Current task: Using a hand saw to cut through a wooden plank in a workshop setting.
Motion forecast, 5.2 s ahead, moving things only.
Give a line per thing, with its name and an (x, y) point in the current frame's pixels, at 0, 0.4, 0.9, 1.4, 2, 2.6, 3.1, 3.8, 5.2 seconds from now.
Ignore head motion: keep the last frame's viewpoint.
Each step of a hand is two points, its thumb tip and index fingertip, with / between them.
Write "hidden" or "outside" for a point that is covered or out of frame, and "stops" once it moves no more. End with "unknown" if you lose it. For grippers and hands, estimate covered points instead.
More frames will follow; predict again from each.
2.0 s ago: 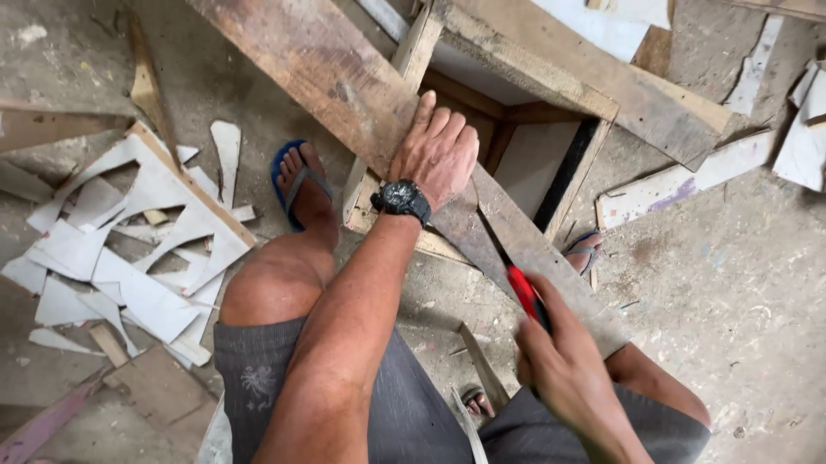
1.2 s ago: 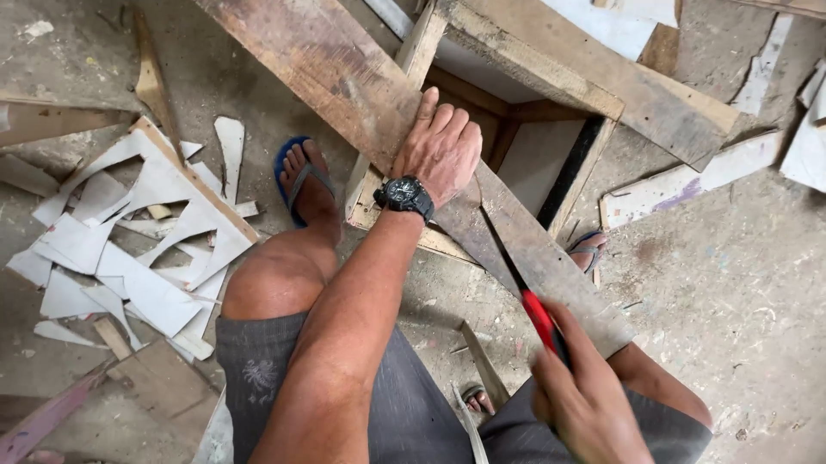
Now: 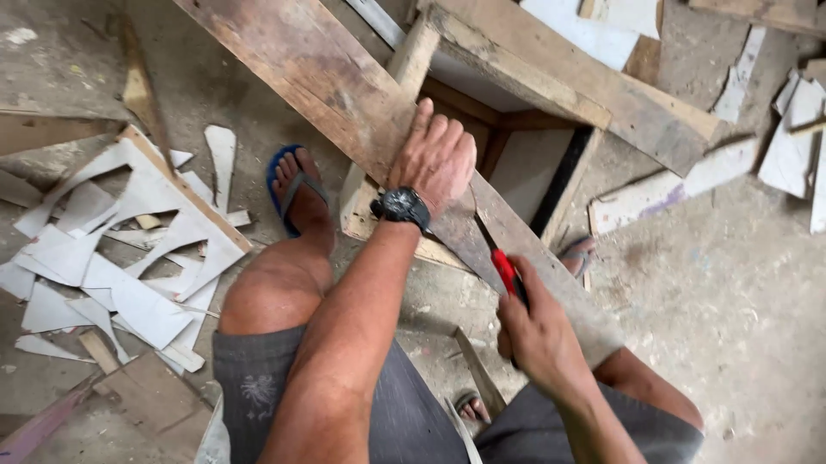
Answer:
hand saw with red and black handle: (497, 254) (533, 297) (494, 251) (511, 293) (497, 238) (495, 247) (538, 328) (520, 314) (517, 290)
long weathered plank with a curved cut: (413, 165) (417, 166) (416, 172) (427, 180) (422, 170) (418, 172) (414, 167) (431, 171) (424, 176)
left hand: (460, 159)/(463, 151) (461, 146)/(461, 152) (460, 149)/(460, 157) (461, 153)/(464, 153) (464, 148)/(464, 152) (466, 151)/(463, 153) (461, 147)/(464, 151) (466, 147)/(465, 157) (446, 196)/(488, 132)
right hand: (512, 303)/(505, 268) (550, 363)/(535, 319) (508, 299)/(502, 262) (530, 349)/(518, 306) (511, 286)/(501, 255) (509, 305)/(498, 267) (546, 385)/(546, 342) (529, 366)/(529, 324) (536, 340)/(533, 292)

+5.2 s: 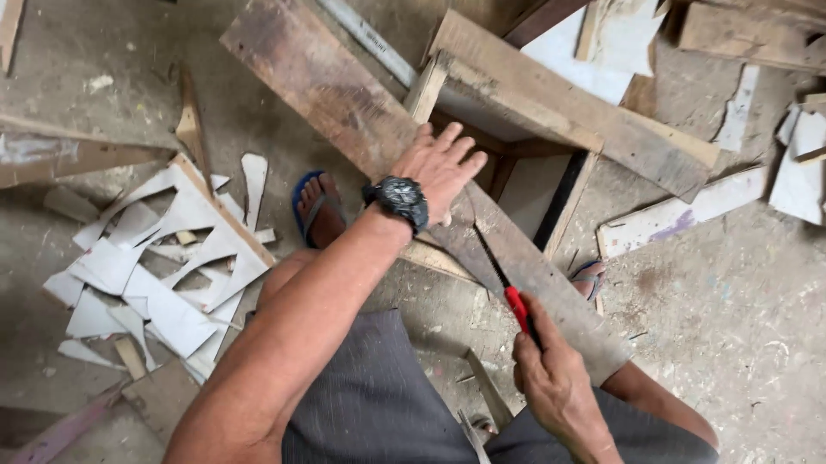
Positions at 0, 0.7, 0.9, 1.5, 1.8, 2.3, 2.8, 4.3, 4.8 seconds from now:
hand saw with red and black handle: (508, 289) (524, 303) (505, 281) (526, 317) (529, 332) (502, 296) (485, 248) (519, 330) (498, 285)
left hand: (446, 208)/(482, 152) (420, 242)/(486, 182) (425, 236)/(480, 179) (421, 225)/(478, 177) (424, 218)/(477, 177) (431, 207)/(473, 178) (432, 207)/(478, 178) (420, 227)/(480, 176) (424, 231)/(478, 176)
right hand: (525, 332)/(524, 292) (541, 351)/(539, 311) (516, 322)/(519, 284) (542, 367)/(536, 328) (544, 378)/(534, 329) (511, 328)/(507, 294) (494, 287)/(493, 252) (531, 375)/(529, 328) (503, 332)/(501, 294)

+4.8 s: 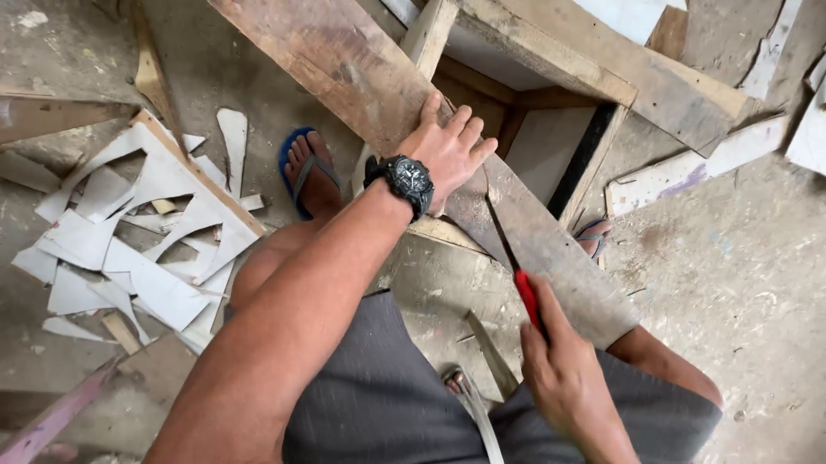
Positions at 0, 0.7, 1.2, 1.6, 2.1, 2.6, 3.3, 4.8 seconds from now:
hand saw with red and black handle: (519, 273) (511, 270) (542, 336) (497, 240) (505, 250) (517, 278) (513, 256) (528, 310)
left hand: (431, 208)/(492, 145) (430, 216)/(493, 145) (433, 220)/(495, 147) (439, 183)/(488, 153) (433, 189)/(488, 150) (426, 210)/(489, 146) (432, 208)/(493, 148) (424, 212)/(489, 149)
right hand: (526, 327)/(520, 282) (522, 319)/(513, 272) (551, 383)/(550, 327) (497, 280)/(493, 235) (513, 299)/(508, 250) (529, 317)/(520, 270) (526, 308)/(509, 272) (536, 358)/(536, 302)

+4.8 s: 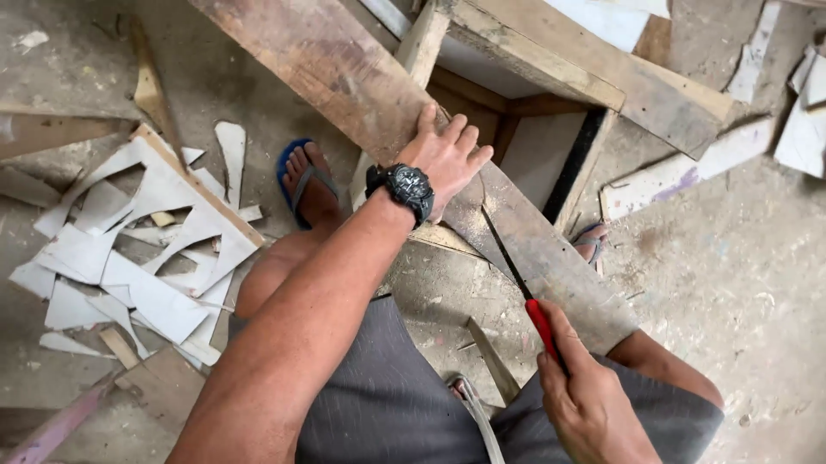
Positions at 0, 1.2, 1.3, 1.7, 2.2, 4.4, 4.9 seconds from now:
hand saw with red and black handle: (530, 302) (517, 270) (539, 302) (511, 259) (541, 274) hidden (724, 358)
long weathered plank with a curved cut: (429, 157) (423, 159) (429, 160) (428, 166) (429, 156) (440, 185) (450, 201)
left hand: (423, 209)/(487, 145) (429, 212)/(490, 142) (428, 214)/(488, 139) (423, 219)/(486, 144) (427, 217)/(491, 143) (455, 196)/(460, 142) (477, 200)/(446, 179)
right hand: (540, 348)/(538, 294) (529, 320)/(522, 271) (540, 341)/(542, 285) (522, 307)/(518, 256) (575, 354)/(577, 293) unknown

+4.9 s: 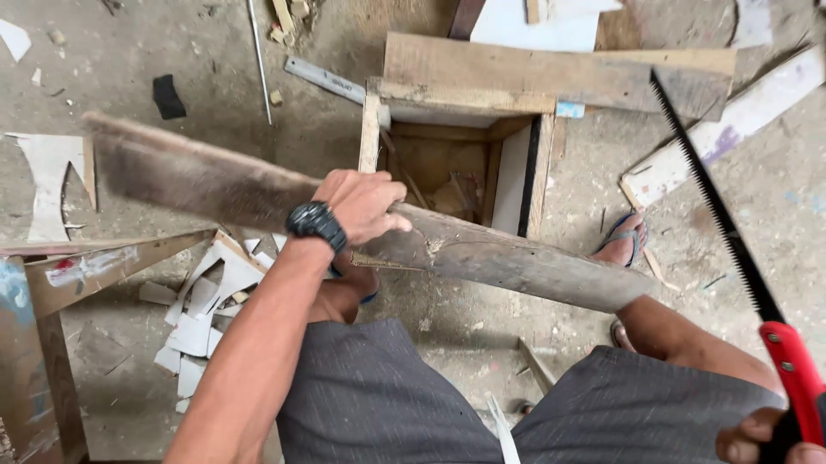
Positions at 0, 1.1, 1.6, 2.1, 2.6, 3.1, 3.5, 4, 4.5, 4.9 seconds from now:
hand saw with red and black handle: (774, 325) hidden (621, 313) (544, 319) (540, 280) (525, 284) (539, 274) (527, 267) (518, 266) (516, 264)
long weathered plank with a curved cut: (387, 228) (428, 122) (382, 198) (400, 203) (447, 188) (451, 204) (451, 208) (467, 201) stops
left hand: (409, 222)/(380, 212) (395, 209)/(399, 220) (407, 264)/(419, 273) (418, 253)/(430, 256) (470, 246)/(474, 258) (477, 286)/(475, 306) (417, 219)/(396, 207) (449, 221)/(432, 204) (429, 205)/(432, 203) (419, 195)/(425, 193)
right hand: (741, 319)/(751, 295) (691, 366)/(705, 356) (639, 380)/(664, 353) (566, 385)/(581, 348) (564, 351)/(578, 311) (547, 351)/(561, 310) (566, 342)/(580, 301) (560, 333)/(570, 294) (560, 322)/(558, 284) (556, 316)/(551, 278)

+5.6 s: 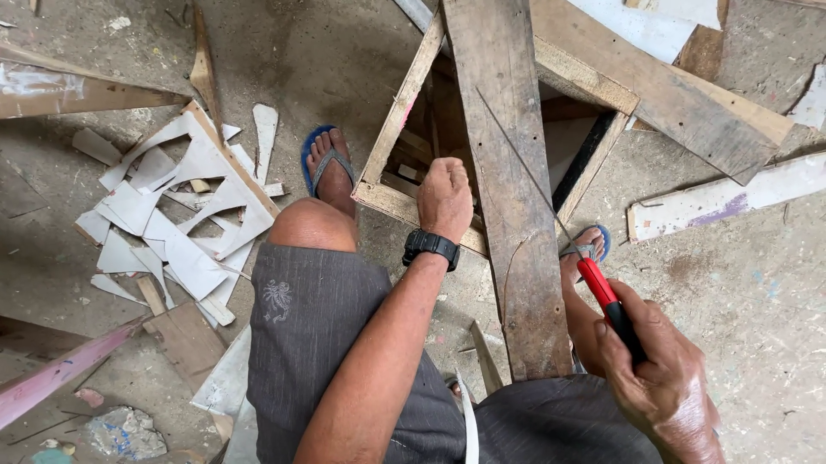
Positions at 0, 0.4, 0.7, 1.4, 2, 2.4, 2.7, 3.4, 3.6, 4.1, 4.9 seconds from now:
hand saw with red and black handle: (583, 260) (580, 277) (563, 275) (552, 273) (554, 274) (547, 273) (559, 281) (546, 259) (559, 274) (548, 252) (549, 251)
long weathered plank with a curved cut: (514, 180) (518, 184) (523, 190) (528, 193) (528, 194) (530, 194) (531, 193) (532, 195) (532, 190) stops
left hand: (457, 171)/(462, 164) (483, 172)/(476, 191) (489, 188)/(485, 209) (478, 188)/(484, 189) (477, 189)/(485, 193) (481, 188)/(490, 193) stops
right hand: (604, 330)/(609, 284) (600, 341)/(607, 300) (584, 337)/(590, 296) (573, 325)/(577, 289) (578, 326)/(577, 288) (562, 322)/(570, 280) (581, 334)/(582, 288) (563, 311)/(567, 266) (579, 329)/(582, 284) (565, 298)/(566, 257) (566, 298)/(564, 256)

